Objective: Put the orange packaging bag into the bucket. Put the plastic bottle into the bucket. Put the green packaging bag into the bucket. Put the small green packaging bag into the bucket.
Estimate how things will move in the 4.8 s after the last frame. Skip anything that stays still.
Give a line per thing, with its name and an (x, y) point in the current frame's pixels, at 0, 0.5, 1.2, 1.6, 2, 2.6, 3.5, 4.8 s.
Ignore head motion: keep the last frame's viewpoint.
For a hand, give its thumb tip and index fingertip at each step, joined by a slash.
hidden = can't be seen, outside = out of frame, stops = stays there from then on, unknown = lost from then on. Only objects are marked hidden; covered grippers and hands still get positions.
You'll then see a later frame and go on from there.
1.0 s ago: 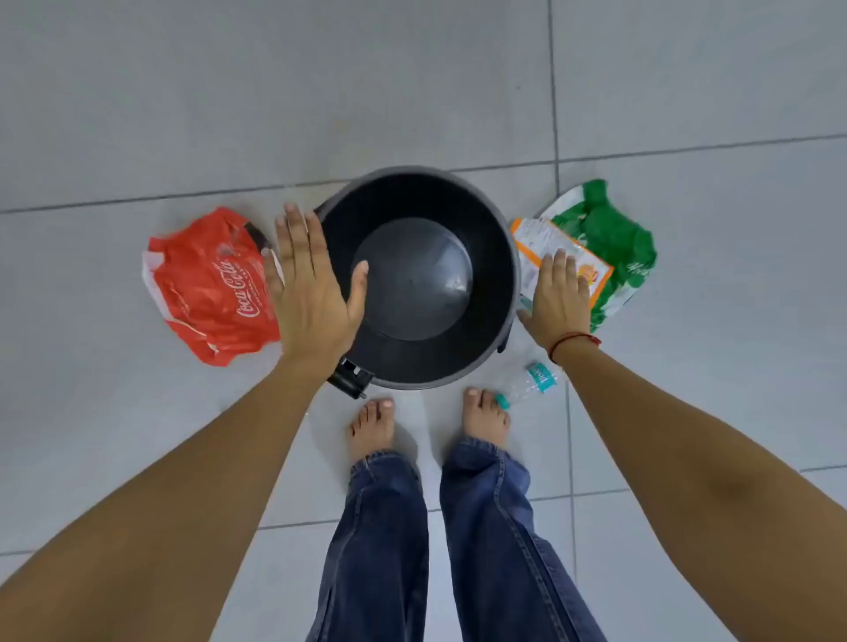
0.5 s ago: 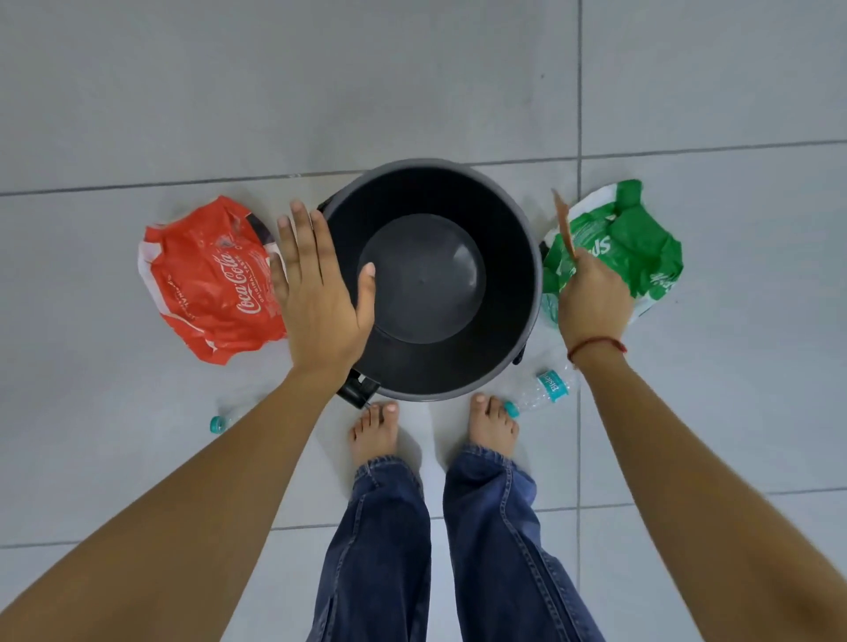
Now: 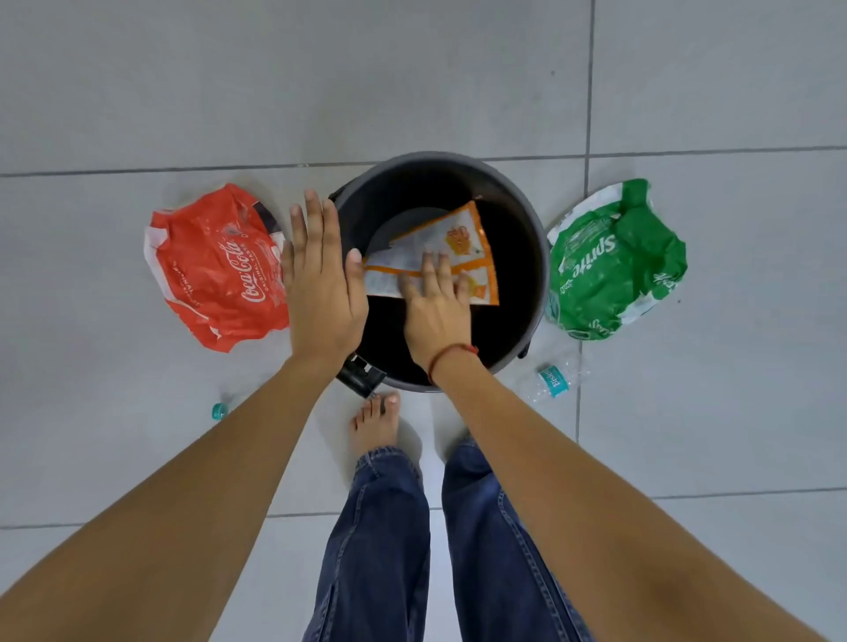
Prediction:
orange and white snack packet: (437, 259) (427, 290) (427, 290) (427, 290) (427, 290) (427, 290) hidden hidden
clear plastic bottle with teal cap: (549, 383) (536, 392) (627, 258) (416, 287) (416, 287) (416, 287) hidden hidden
large green Sprite wrapper: (614, 261) (614, 261) (614, 261) (614, 261) (632, 216) (571, 212) (421, 271) (410, 278)
small green packet: hidden hidden hidden hidden hidden hidden (308, 308) (348, 303)
left hand: (347, 247)/(319, 200) (367, 248)/(320, 202) (367, 247)/(319, 200) (365, 247)/(317, 200) (368, 248)/(317, 201) (367, 253)/(323, 201) (298, 262)/(264, 220) (355, 373)/(336, 312)
right hand: (413, 307)/(408, 271) (570, 336)/(598, 329) (575, 253)/(612, 253) (496, 213)/(511, 197) (549, 279)/(596, 243) (536, 300)/(547, 241) (425, 339)/(399, 263) (498, 243)/(529, 196)

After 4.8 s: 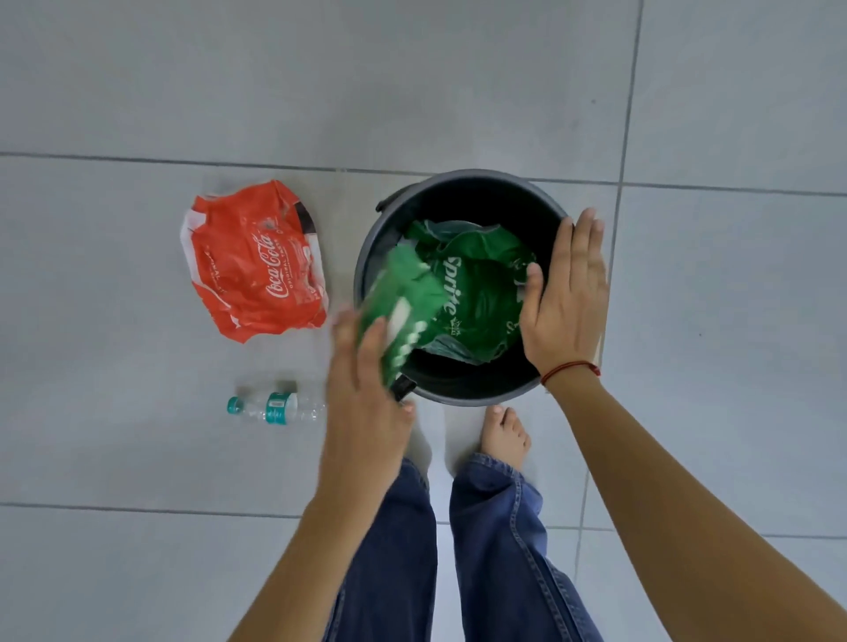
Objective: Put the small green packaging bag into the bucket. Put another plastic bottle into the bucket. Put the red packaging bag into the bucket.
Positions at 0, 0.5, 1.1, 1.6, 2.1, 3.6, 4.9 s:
small green packet: (401, 308) (426, 307) (429, 328) (429, 328) (429, 328) (429, 328) hidden
clear plastic bottle with teal cap: (281, 408) (281, 408) (279, 402) (424, 292) (479, 297) (479, 297) hidden
red Coca-Cola wrapper: (255, 261) (255, 261) (255, 261) (255, 261) (255, 261) (360, 258) (456, 288)
left hand: (392, 378)/(378, 316) (481, 317)/(452, 277) (394, 407)/(391, 389) (437, 343)/(404, 286) (506, 336)/(482, 261) (420, 379)/(422, 363) (487, 318)/(469, 255)

